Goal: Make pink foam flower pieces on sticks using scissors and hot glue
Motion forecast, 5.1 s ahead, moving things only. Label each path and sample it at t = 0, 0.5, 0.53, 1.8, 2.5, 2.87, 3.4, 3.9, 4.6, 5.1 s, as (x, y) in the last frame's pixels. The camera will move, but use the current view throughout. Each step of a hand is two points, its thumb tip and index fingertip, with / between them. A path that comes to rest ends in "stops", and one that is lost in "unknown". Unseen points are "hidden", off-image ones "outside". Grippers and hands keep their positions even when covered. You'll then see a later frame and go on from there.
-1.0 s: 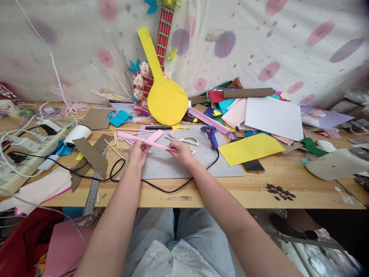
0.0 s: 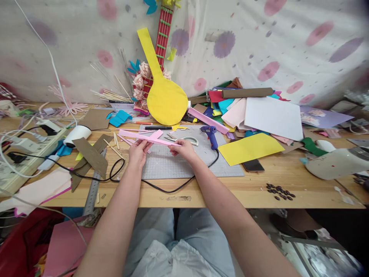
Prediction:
long pink foam strip: (149, 138) (147, 140) (147, 141) (154, 145) (152, 143) (155, 143) (154, 142) (149, 139) (154, 140) (150, 139)
left hand: (147, 140)/(145, 139) (146, 140)/(144, 140) (146, 140)/(144, 139) (152, 141)/(147, 142) (150, 141)/(146, 141) (150, 138)/(149, 140) (156, 142)/(156, 142) (152, 139)/(151, 141) (158, 143)/(156, 141) (153, 142)/(151, 140)
right hand: (169, 147)/(172, 148) (166, 149)/(170, 151) (165, 150)/(170, 151) (158, 147)/(160, 152) (158, 151)/(159, 148) (158, 150)/(159, 147) (157, 146)/(160, 147) (160, 151)/(162, 148) (163, 153)/(165, 152) (192, 140)/(193, 143)

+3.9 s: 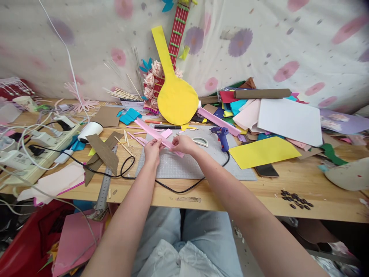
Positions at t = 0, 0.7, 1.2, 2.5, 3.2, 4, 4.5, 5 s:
long pink foam strip: (159, 138) (165, 139) (161, 137) (165, 141) (167, 146) stops
left hand: (163, 138)/(161, 140) (169, 142)/(166, 139) (164, 140)/(162, 138) (166, 145)/(168, 127) (169, 148)/(172, 132) (171, 150)/(174, 135) (172, 149)/(174, 134) (175, 151)/(176, 134)
right hand: (169, 150)/(172, 147) (173, 152)/(175, 151) (203, 140)/(204, 143) (193, 149)/(197, 148) (189, 149)/(190, 149) (189, 146)/(191, 149) (189, 148)/(195, 149) (188, 147)/(190, 148)

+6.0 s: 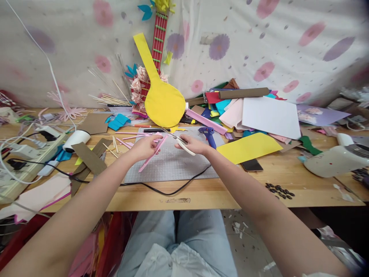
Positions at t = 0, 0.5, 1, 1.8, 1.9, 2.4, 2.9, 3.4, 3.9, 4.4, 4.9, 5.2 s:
long pink foam strip: (153, 152) (153, 150) (152, 152) (163, 147) (163, 148) (149, 145) stops
white-handled scissors: (180, 142) (177, 144) (180, 146) (191, 148) (191, 148) (181, 148) (189, 151) (182, 155) (180, 152) stops
left hand: (157, 150)/(163, 139) (154, 147)/(162, 136) (158, 148)/(159, 142) (161, 144)/(159, 141) (159, 145)/(157, 141) (146, 144)/(144, 141) stops
right hand: (176, 146)/(181, 145) (174, 147)/(180, 143) (182, 148)/(184, 146) (165, 148)/(167, 140) (168, 146)/(169, 141) (187, 154)/(186, 147) (188, 158)/(191, 146) (179, 161)/(186, 154) (176, 157)/(185, 158) stops

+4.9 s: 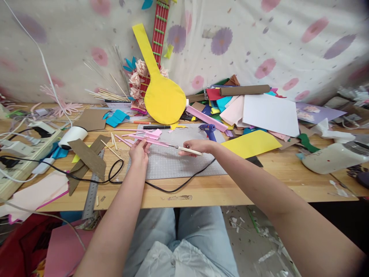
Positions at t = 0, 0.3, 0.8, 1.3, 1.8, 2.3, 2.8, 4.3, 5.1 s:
long pink foam strip: (146, 140) (147, 140) (148, 140) (149, 140) (154, 140) (157, 140) (160, 141) (164, 144) (167, 144)
left hand: (146, 140)/(143, 138) (146, 139)/(143, 139) (146, 139)/(143, 139) (147, 139)/(144, 139) (152, 139)/(148, 139) (154, 139)/(151, 137) (158, 140)/(153, 139) (160, 143)/(157, 142) (167, 144)/(163, 142)

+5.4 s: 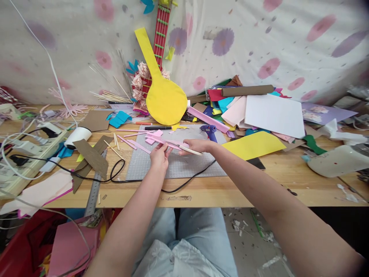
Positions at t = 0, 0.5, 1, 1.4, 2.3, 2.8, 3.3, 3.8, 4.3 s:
long pink foam strip: (168, 143) (167, 143) (167, 143) (168, 143) (169, 143) (169, 142) (157, 143) (151, 142) (151, 141)
white-handled scissors: (183, 148) (182, 147) (181, 146) (181, 146) (178, 142) (177, 141) (181, 138) stops
blue hot glue gun: (210, 132) (210, 132) (210, 132) (210, 132) (210, 132) (210, 132) (210, 132) (209, 132) (202, 127)
left hand: (167, 144)/(164, 142) (167, 143)/(163, 142) (166, 143)/(163, 141) (168, 143)/(165, 141) (170, 143)/(167, 141) (170, 143)/(168, 141) (155, 141)/(152, 140) (149, 138)/(145, 140) (151, 139)/(146, 139)
right hand: (178, 155)/(184, 150) (177, 155)/(184, 151) (178, 153)/(185, 151) (178, 152)/(186, 151) (173, 149)/(181, 148) (170, 148)/(179, 147) (181, 143)/(185, 137) (208, 138)/(214, 142) (199, 135)/(199, 137)

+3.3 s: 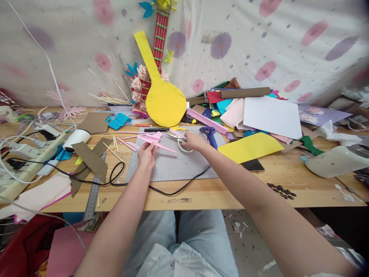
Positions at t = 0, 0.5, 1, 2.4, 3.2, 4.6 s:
blue hot glue gun: (209, 135) (209, 134) (202, 129) (184, 146) (179, 144) (166, 137)
left hand: (155, 143)/(152, 142) (149, 141)/(144, 142) stops
right hand: (180, 145)/(184, 139) (207, 140)/(213, 143) (198, 137)/(199, 139) (181, 152)/(184, 149) (177, 150)/(178, 146) (165, 143)/(170, 140)

